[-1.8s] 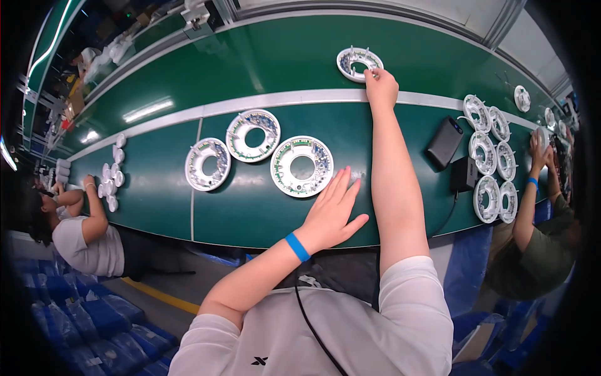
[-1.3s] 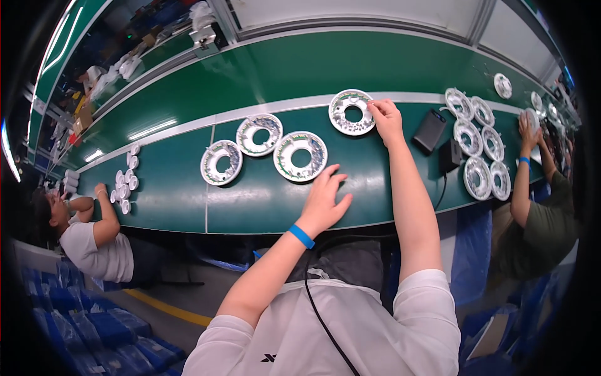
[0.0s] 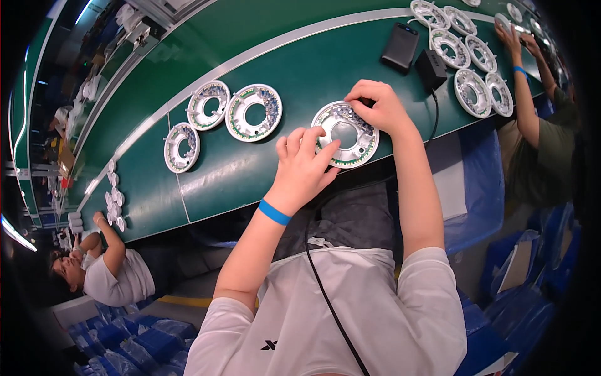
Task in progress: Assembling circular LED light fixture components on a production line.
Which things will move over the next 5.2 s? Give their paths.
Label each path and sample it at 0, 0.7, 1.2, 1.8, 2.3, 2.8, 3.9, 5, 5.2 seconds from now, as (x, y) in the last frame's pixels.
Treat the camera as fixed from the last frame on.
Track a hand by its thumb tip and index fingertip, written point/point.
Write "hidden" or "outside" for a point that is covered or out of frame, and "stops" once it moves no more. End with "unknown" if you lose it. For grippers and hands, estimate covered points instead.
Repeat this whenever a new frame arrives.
white LED ring housing: (345, 134) (345, 138) (347, 139) (354, 141) (353, 141) (355, 142) (353, 136) (345, 106) (340, 76)
left hand: (330, 169)/(337, 146) (327, 173)/(328, 159) (325, 173)/(330, 162) (349, 148)/(355, 132) (346, 146)/(357, 136) (350, 142)/(356, 135) (347, 148)/(354, 123) (346, 194)/(342, 173) (373, 233)/(379, 221)
right hand: (354, 103)/(349, 100) (349, 105)/(344, 103) (347, 106)/(343, 103) (345, 108)/(343, 103) (349, 108)/(343, 102) (348, 108)/(345, 102) (349, 105)/(347, 100) (379, 87)/(380, 88) (376, 61)/(379, 65)

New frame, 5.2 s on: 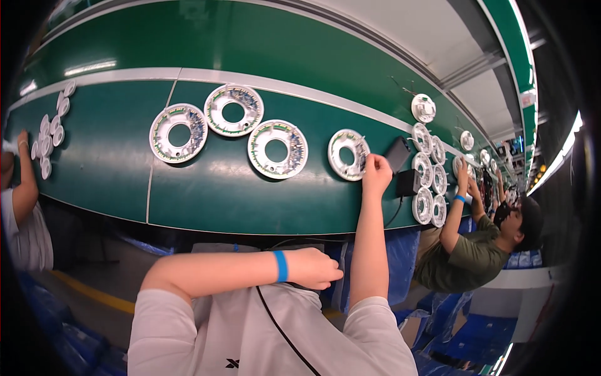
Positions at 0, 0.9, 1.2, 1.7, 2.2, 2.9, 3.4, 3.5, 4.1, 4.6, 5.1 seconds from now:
white LED ring housing: (348, 155) (280, 106) stops
white LED ring housing: (277, 149) (277, 149) (277, 149) (277, 149) (277, 149) (275, 158) (285, 178) (285, 180) (286, 180) (285, 182) (286, 187)
white round lamp base with wires: (424, 108) (424, 108) (424, 108) (408, 105) (390, 96) (357, 165) (347, 173) (339, 169) stops
left hand: (325, 285)/(330, 276) (294, 291)/(294, 288) (293, 285)/(293, 282) (299, 285)/(298, 284) (318, 285)/(329, 280) (274, 181)/(274, 141) (284, 204)/(290, 157) (283, 207)/(290, 161) (285, 208)/(291, 167) (286, 210)/(291, 159) (284, 219)/(294, 155)
right hand: (371, 154)/(369, 157) (305, 105)/(309, 110) (363, 96)/(369, 94) (409, 117)/(416, 124) (404, 105)/(401, 107) (361, 191)/(371, 182) (370, 197)/(369, 190) (377, 197)/(375, 189) (340, 142)/(347, 138) (327, 160)/(329, 167) (309, 175)/(313, 180)

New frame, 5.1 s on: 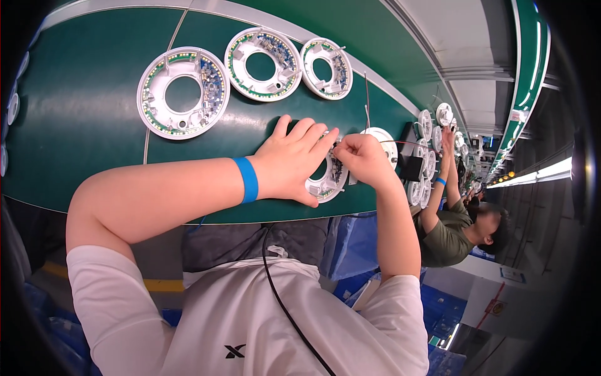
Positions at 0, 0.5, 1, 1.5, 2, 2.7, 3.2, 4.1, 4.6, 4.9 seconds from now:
right hand: (338, 152)/(340, 157) (338, 152)/(344, 157) (337, 150)/(343, 154) (340, 149)/(351, 151) (339, 152)/(345, 156) (337, 152)/(346, 158) (337, 153)/(354, 153) (381, 90)/(383, 87) (426, 116)/(419, 111) (425, 129)/(421, 126)

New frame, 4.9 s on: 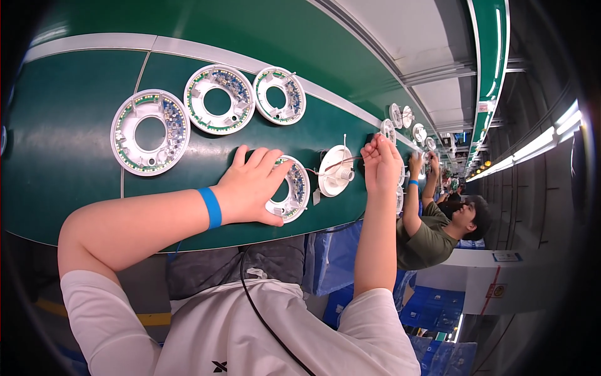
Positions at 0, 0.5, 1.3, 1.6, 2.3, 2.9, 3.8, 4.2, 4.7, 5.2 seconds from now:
right hand: (383, 138)/(379, 136) (311, 184)/(313, 190) (308, 186)/(309, 190) (308, 190)/(309, 194) (316, 176)/(313, 182) (307, 192)/(311, 192) (311, 197)/(315, 199) (305, 195)/(308, 198) (312, 180)/(319, 174) (342, 146)/(343, 142)

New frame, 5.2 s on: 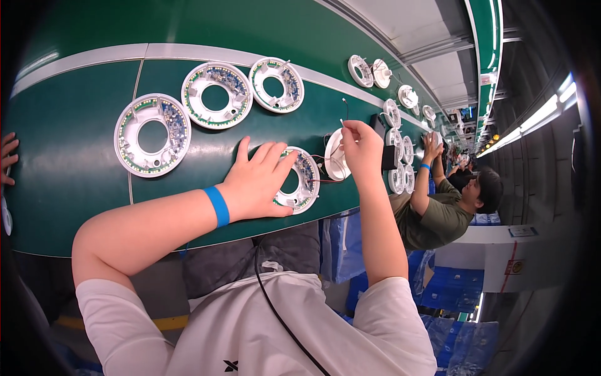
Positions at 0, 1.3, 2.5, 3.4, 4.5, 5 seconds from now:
right hand: (345, 129)/(345, 124) (316, 176)/(318, 178) (342, 105)/(337, 113) (313, 170)/(315, 169) (315, 176)/(309, 169) (304, 171)/(304, 167)

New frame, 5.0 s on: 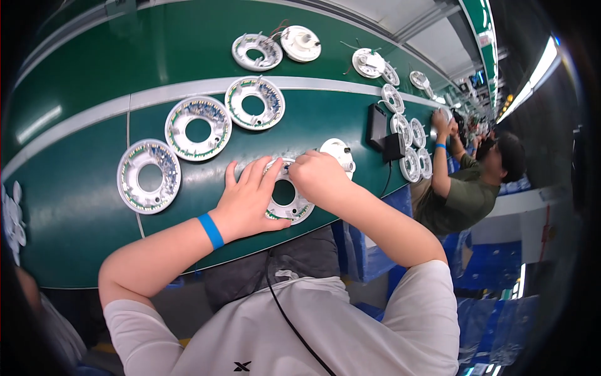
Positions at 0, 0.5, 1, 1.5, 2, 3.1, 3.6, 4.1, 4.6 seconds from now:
white LED ring housing: (254, 102) (254, 102) (254, 102) (254, 102) (254, 102) (254, 102) (253, 101) (276, 162) (280, 172)
white LED ring housing: (285, 192) (257, 184) (258, 104) (267, 31) (257, 33) (237, 51) stops
white round lamp base with wires: (335, 160) (313, 163) (298, 92) (284, 48) stops
white round lamp base with wires: (368, 63) (368, 63) (368, 63) (368, 63) (373, 58) (362, 54) (348, 93) (332, 131) (340, 150)
left hand: (284, 222)/(278, 161) (250, 198)/(241, 182) (271, 85)/(260, 82) (286, 13)/(275, 12) (270, 17)/(263, 18) (245, 40)/(247, 24) (260, 151)/(263, 122) (281, 223)/(290, 194) (280, 207)/(281, 148)
right hand: (302, 179)/(301, 175) (340, 166)/(333, 163) (329, 96)/(324, 93) (324, 53)/(319, 54) (345, 54)/(341, 58) (352, 63)/(350, 61) (340, 106)/(345, 101) (341, 146)/(343, 141) (362, 168)/(363, 164)

